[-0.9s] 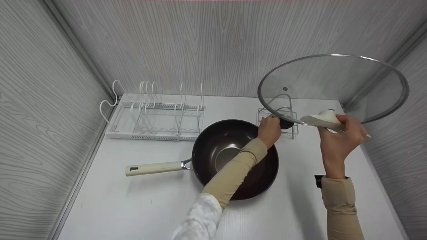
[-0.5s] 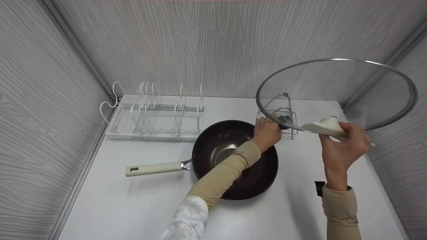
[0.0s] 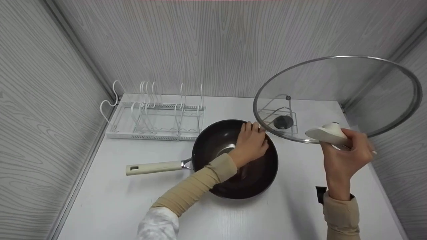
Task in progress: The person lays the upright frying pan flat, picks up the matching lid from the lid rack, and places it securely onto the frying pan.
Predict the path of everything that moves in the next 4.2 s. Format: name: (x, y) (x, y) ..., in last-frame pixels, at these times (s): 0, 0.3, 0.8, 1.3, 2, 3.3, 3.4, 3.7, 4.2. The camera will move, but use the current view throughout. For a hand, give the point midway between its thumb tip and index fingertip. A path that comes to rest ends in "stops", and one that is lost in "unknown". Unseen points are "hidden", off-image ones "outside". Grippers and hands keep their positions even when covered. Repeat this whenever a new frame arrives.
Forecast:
glass pan lid with cream handle: (337, 101) (339, 103) (331, 111) (317, 117) (300, 122) (281, 130) (278, 131) (268, 135) (255, 139)
left hand: (261, 132) (242, 137) (204, 147) (183, 160) (175, 163) (174, 163) (174, 163) (174, 163) (169, 164)
right hand: (331, 128) (332, 131) (328, 140) (318, 145) (304, 148) (292, 152) (290, 153) (282, 154) (273, 153)

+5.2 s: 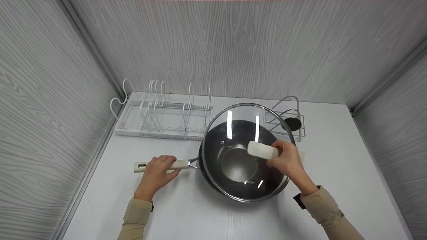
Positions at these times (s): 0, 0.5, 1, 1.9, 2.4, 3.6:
glass pan lid with cream handle: (249, 153) (245, 156) (243, 160) stops
right hand: (267, 153) (263, 153) (258, 154) (253, 151) stops

